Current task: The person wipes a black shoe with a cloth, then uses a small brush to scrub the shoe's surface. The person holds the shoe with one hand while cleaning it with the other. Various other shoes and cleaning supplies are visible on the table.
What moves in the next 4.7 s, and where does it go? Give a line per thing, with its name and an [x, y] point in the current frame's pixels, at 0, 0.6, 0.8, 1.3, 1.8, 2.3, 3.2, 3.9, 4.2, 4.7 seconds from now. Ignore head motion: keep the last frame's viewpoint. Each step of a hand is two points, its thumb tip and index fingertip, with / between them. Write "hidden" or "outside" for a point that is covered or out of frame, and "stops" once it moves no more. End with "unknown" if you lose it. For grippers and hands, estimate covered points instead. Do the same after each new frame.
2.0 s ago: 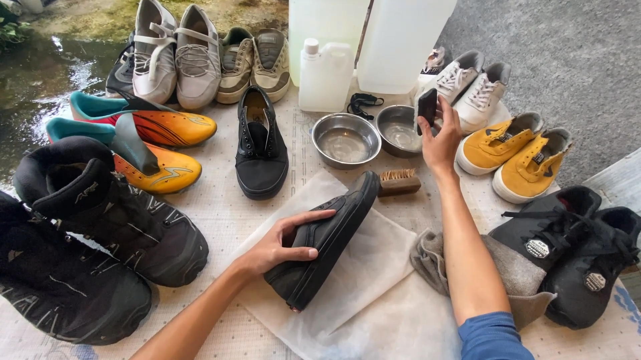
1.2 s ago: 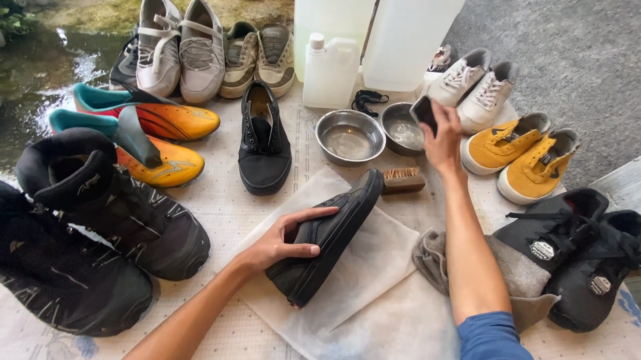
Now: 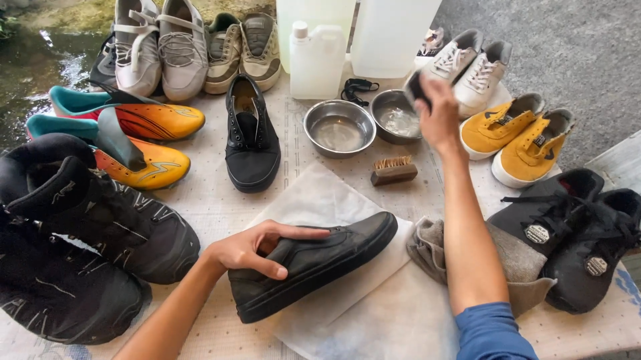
dark scrub brush with white bristles: [418, 92] [434, 82] [428, 90] [426, 100] [424, 94] [418, 96] [432, 89] [421, 94] [425, 87] [427, 89]
right hand: [421, 100]/[422, 72] [433, 88]/[443, 58] [431, 87]/[446, 65] [429, 85]/[449, 83] [399, 108]/[444, 78] [390, 108]/[437, 79] [409, 94]/[452, 68] [399, 100]/[431, 80] [404, 92]/[439, 68] [405, 89]/[437, 71]

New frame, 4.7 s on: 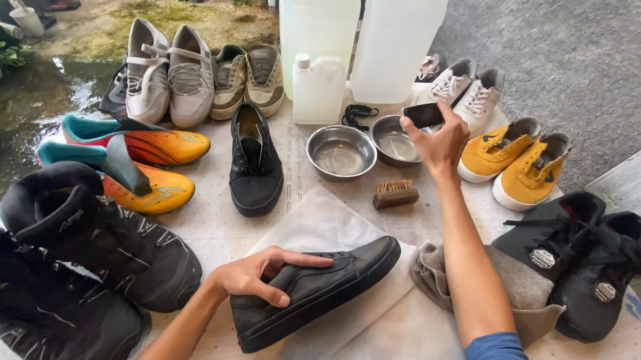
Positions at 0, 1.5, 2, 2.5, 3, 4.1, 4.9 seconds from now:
black low-top sneaker: [314, 289] [308, 288] [307, 287] [308, 288] [300, 289] stops
dark scrub brush with white bristles: [424, 115] [423, 99] [415, 107] [412, 113] [386, 226] [385, 234] [372, 256]
left hand: [288, 304]/[330, 264] [286, 301]/[328, 263] [286, 300]/[328, 262] [286, 301]/[326, 261] [279, 296]/[316, 249] [281, 297]/[317, 248] [286, 302]/[321, 253]
right hand: [403, 116]/[433, 98] [404, 100]/[428, 81] [395, 110]/[414, 97] [398, 121]/[410, 98] [370, 253]/[385, 203] [368, 255]/[377, 219] [353, 289]/[359, 242]

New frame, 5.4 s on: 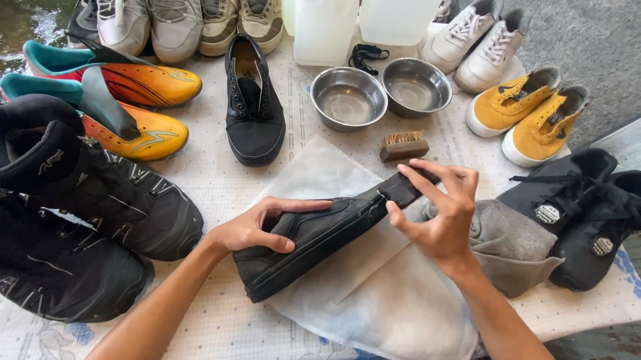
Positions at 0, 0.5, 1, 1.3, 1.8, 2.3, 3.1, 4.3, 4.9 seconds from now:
dark scrub brush with white bristles: [407, 187] [392, 199] [405, 187] [403, 188] [379, 207] [397, 190] [390, 196] [392, 187] [398, 188]
right hand: [388, 203]/[400, 169] [376, 228]/[382, 181] [383, 205]/[399, 167] [380, 205]/[397, 169] [353, 236]/[373, 190] [367, 215]/[394, 173] [364, 229]/[380, 177] [376, 217]/[383, 168] [392, 208]/[387, 174]

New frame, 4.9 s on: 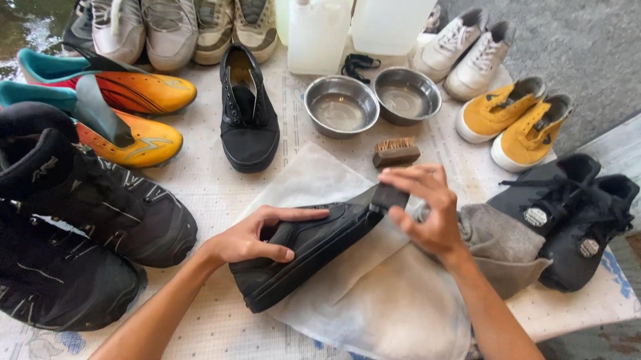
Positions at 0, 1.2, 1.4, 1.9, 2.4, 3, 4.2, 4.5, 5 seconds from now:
dark scrub brush with white bristles: [392, 194] [398, 183] [403, 185] [402, 184] [401, 186] [400, 187] [400, 180] stops
left hand: [295, 256]/[326, 207] [302, 267]/[336, 220] [304, 270]/[340, 226] [300, 266]/[336, 220] [295, 257]/[328, 212] [285, 252]/[314, 220] stops
right hand: [386, 214]/[381, 180] [397, 189]/[387, 172] [420, 187]/[389, 179] [422, 183]/[389, 176] [415, 190]/[392, 168] [397, 207]/[395, 171] [404, 177]/[394, 165] [401, 180]/[391, 161] [409, 176]/[398, 164]

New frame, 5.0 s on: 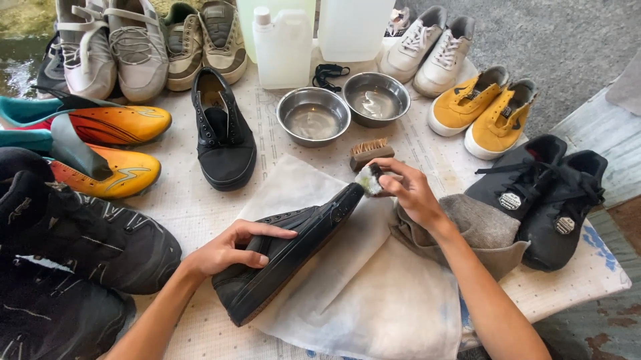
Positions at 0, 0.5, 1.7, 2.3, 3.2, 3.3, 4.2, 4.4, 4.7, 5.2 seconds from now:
black low-top sneaker: [285, 253] [285, 254] [291, 260] [297, 268] [302, 271] [302, 272] [292, 260] stops
dark scrub brush with white bristles: [374, 180] [374, 182] [374, 184] [374, 189] [383, 190] [382, 197] [378, 186] stops
left hand: [266, 263]/[292, 233] [266, 262]/[292, 231] [274, 264]/[300, 238] [287, 285]/[319, 263] [289, 292]/[326, 273] [289, 294]/[326, 274] [274, 264]/[301, 241] [272, 267]/[300, 242] [267, 263]/[295, 237] [268, 266]/[296, 238]
right hand: [380, 176]/[370, 165] [375, 178]/[371, 169] [373, 178]/[358, 171] [393, 190]/[360, 187] [388, 196]/[363, 187] [402, 200]/[368, 196] [374, 193]/[365, 173] [383, 189]/[366, 173] [374, 197]/[367, 173] [390, 184]/[365, 169]

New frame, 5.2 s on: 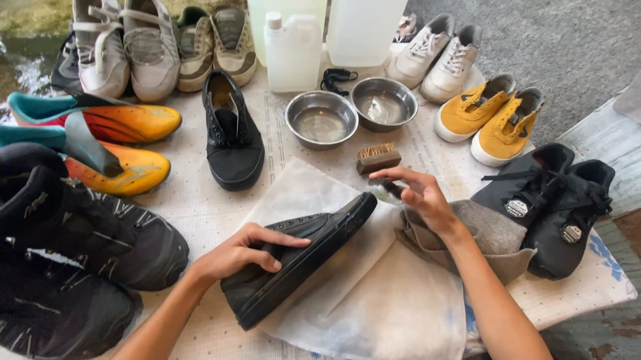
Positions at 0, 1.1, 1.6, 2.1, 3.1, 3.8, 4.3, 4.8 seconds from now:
dark scrub brush with white bristles: [387, 189] [379, 185] [378, 185] [380, 186] [373, 190] [363, 202] [361, 205] [368, 189]
left hand: [275, 266]/[303, 239] [276, 281]/[301, 237] [277, 281]/[302, 235] [277, 282]/[302, 237] [278, 279]/[301, 235] [277, 277]/[300, 234] stops
right hand: [399, 188]/[372, 172] [384, 185]/[378, 173] [386, 183]/[380, 176] [390, 180]/[382, 170] [364, 205]/[365, 173] [359, 249]/[350, 181] [354, 237]/[345, 191] [359, 210]/[361, 174]

